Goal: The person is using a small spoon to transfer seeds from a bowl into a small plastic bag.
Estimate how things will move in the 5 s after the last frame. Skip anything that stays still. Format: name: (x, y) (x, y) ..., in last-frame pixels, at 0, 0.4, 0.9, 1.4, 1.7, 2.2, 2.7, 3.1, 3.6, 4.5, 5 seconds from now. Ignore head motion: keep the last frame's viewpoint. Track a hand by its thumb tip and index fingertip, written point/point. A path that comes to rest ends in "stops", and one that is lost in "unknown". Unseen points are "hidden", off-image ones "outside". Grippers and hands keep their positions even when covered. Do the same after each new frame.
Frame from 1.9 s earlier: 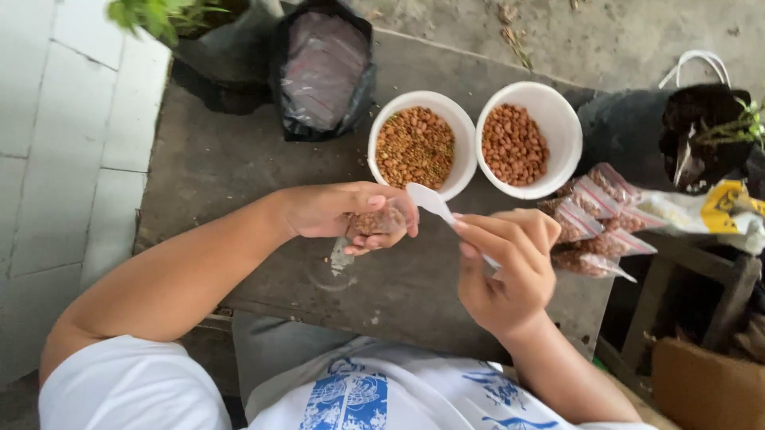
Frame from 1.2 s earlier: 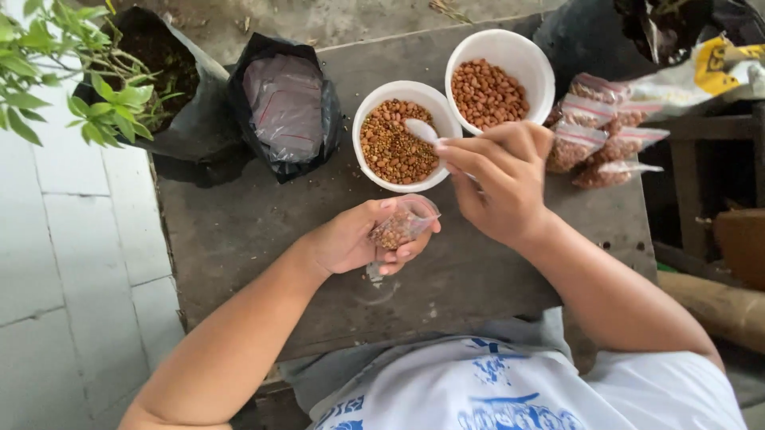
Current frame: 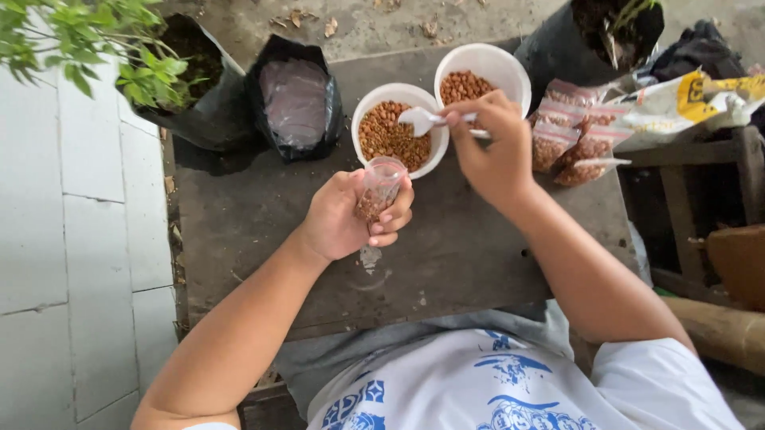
white plastic spoon: (433, 119) (441, 130) (420, 159) (431, 129) (422, 138) (426, 135) (436, 143) (417, 162) (446, 118) (445, 122) (423, 162)
small clear zip bag of seeds: (379, 190) (388, 193) (385, 193) (395, 197) (396, 198) (397, 197) (389, 191) (387, 190) (384, 185) (387, 184) (386, 193)
left hand: (358, 166)/(412, 180) (384, 173)/(420, 197) (378, 173)/(419, 187) (391, 181)/(422, 198) (393, 182)/(426, 200) (394, 180)/(427, 199) (384, 167)/(422, 189) (375, 163)/(424, 182) (383, 168)/(412, 186) (379, 164)/(416, 185) (378, 168)/(421, 187)
right hand: (447, 115)/(448, 126) (471, 114)/(456, 119) (450, 150)/(433, 150) (436, 129)/(429, 124) (429, 138)/(424, 132) (439, 128)/(432, 129) (461, 129)/(448, 133) (438, 149)/(420, 144) (462, 114)/(452, 112) (468, 109)/(456, 112) (447, 148)/(432, 151)

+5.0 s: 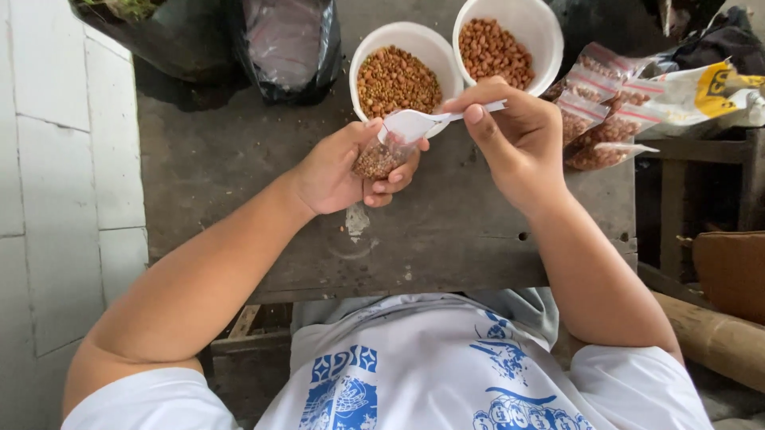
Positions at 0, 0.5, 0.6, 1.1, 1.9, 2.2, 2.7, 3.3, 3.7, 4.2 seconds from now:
white plastic spoon: (435, 119) (468, 94) (466, 88) (433, 108) (465, 76) (465, 84) (441, 118) (468, 89) (421, 106) (454, 79)
small clear zip bag of seeds: (384, 153) (382, 168) (382, 163) (389, 179) (383, 150) stops
left hand: (379, 120)/(426, 151) (375, 154)/(412, 174) (371, 160)/(406, 177) (385, 163)/(424, 194) (377, 134)/(417, 158) (381, 127)/(416, 154) stops
right hand: (467, 105)/(447, 107) (515, 91)/(490, 81) (504, 80)/(484, 74) (440, 106)/(430, 103) (493, 62)/(480, 64) (508, 70)/(488, 73) (479, 106)/(457, 108) (510, 81)/(488, 77) (432, 110)/(423, 105) (477, 70)/(466, 68)

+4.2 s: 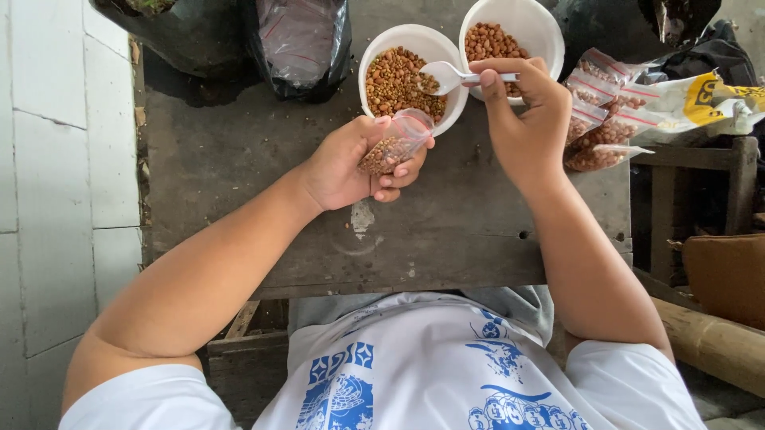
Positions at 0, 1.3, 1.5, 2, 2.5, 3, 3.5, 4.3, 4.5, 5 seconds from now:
white plastic spoon: (461, 79) (494, 79) (458, 102) (466, 90) (473, 83) (444, 114) (466, 82) (471, 74) (479, 77) (450, 118)
left hand: (394, 123)/(430, 148) (395, 121)/(433, 148) (395, 125)/(432, 150) (395, 123)/(432, 150) (395, 123)/(431, 150) (393, 122)/(430, 148) (398, 127)/(429, 150) (395, 124)/(431, 152) (395, 125)/(430, 150) (389, 113)/(410, 157)
right hand: (485, 70)/(473, 68) (527, 68)/(509, 78) (464, 99)/(460, 104) (479, 78)/(472, 88) (513, 66)/(490, 75) (483, 106)/(456, 98) (477, 79)/(470, 78) (497, 63)/(484, 64) (515, 64)/(493, 67) (482, 102)/(462, 108)

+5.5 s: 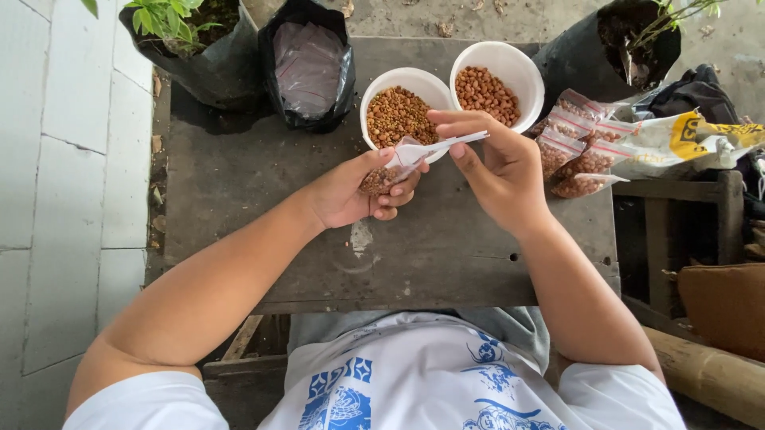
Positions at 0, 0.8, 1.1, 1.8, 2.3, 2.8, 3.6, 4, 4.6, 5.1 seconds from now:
white plastic spoon: (433, 147) (439, 145) (462, 110) (457, 111) (448, 133) (438, 143) (422, 116) (399, 57) (419, 66) (423, 67)
small clear zip bag of seeds: (388, 172) (394, 171) (396, 174) (398, 174) (394, 170) (392, 171) (390, 164) (393, 174) (398, 175) (383, 153)
left hand: (391, 142)/(400, 182) (385, 143)/(432, 172) (396, 155)/(425, 183) (391, 147)/(404, 187) (390, 136)/(418, 180) (390, 133)/(397, 185) (384, 138)/(416, 174) (390, 146)/(423, 182) (396, 148)/(429, 185) (378, 138)/(415, 158)
right hand: (447, 143)/(434, 132) (460, 142)/(452, 140) (475, 112)/(472, 107) (473, 105)/(469, 102) (469, 121)/(463, 116) (458, 136)/(449, 132) (436, 105)/(427, 107) (407, 51)/(419, 32) (426, 49)/(441, 19) (440, 34)/(445, 45)

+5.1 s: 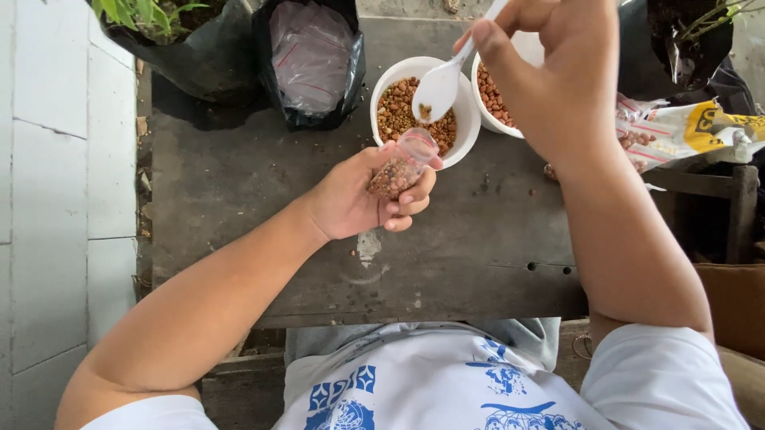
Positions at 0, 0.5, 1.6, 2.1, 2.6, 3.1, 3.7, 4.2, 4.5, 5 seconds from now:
white plastic spoon: (454, 66) (419, 113) (455, 58) (456, 68) (423, 104) (423, 109) (450, 63) (427, 99) (452, 63) (458, 63)
small clear zip bag of seeds: (402, 165) (393, 164) (399, 161) (398, 159) (391, 158) (389, 154) (399, 164) (402, 170) (402, 170) (398, 161)
left hand: (397, 148)/(438, 170) (387, 134)/(430, 165) (391, 141)/(433, 166) (393, 137)/(432, 164) (386, 129)/(425, 156) (382, 130)/(422, 150) (396, 148)/(428, 170) (398, 155)/(431, 179) (398, 153)/(434, 178) (392, 140)/(430, 164)
right hand: (477, 26)/(484, 39) (429, 80)/(431, 76) (474, 22)/(472, 22) (481, 23)/(487, 27) (433, 69)/(432, 73) (433, 95)/(421, 90) (468, 30)/(468, 23) (432, 80)/(430, 81) (468, 34)/(465, 37) (484, 16)/(480, 18)

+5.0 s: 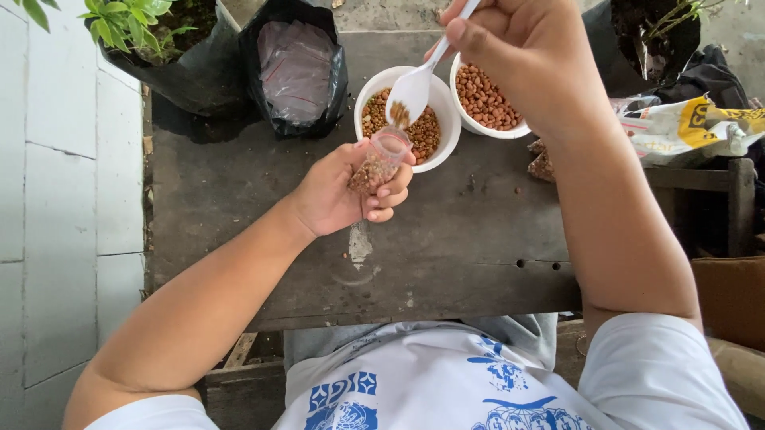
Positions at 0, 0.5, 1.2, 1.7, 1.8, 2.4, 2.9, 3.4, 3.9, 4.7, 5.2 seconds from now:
white plastic spoon: (428, 68) (398, 103) (398, 119) (411, 64) (410, 64) (400, 112) (429, 66) (424, 73) (390, 107) (415, 66) (409, 99)
left hand: (372, 143)/(410, 164) (362, 131)/(405, 152) (364, 133)/(405, 158) (363, 133)/(412, 164) (365, 134)/(412, 165) (366, 133)/(413, 167) (365, 138)/(410, 166) (365, 133)/(408, 162) (359, 128)/(401, 151) (366, 137)/(401, 156) (363, 137)/(402, 159)
right hand: (447, 25)/(445, 27) (408, 76)/(404, 81) (401, 105)/(387, 108) (426, 40)/(415, 37) (422, 43)/(413, 40) (408, 89)/(396, 96) (442, 32)/(434, 37) (438, 33)/(429, 33) (400, 79)/(389, 78) (435, 34)/(426, 30) (414, 80)/(404, 87)

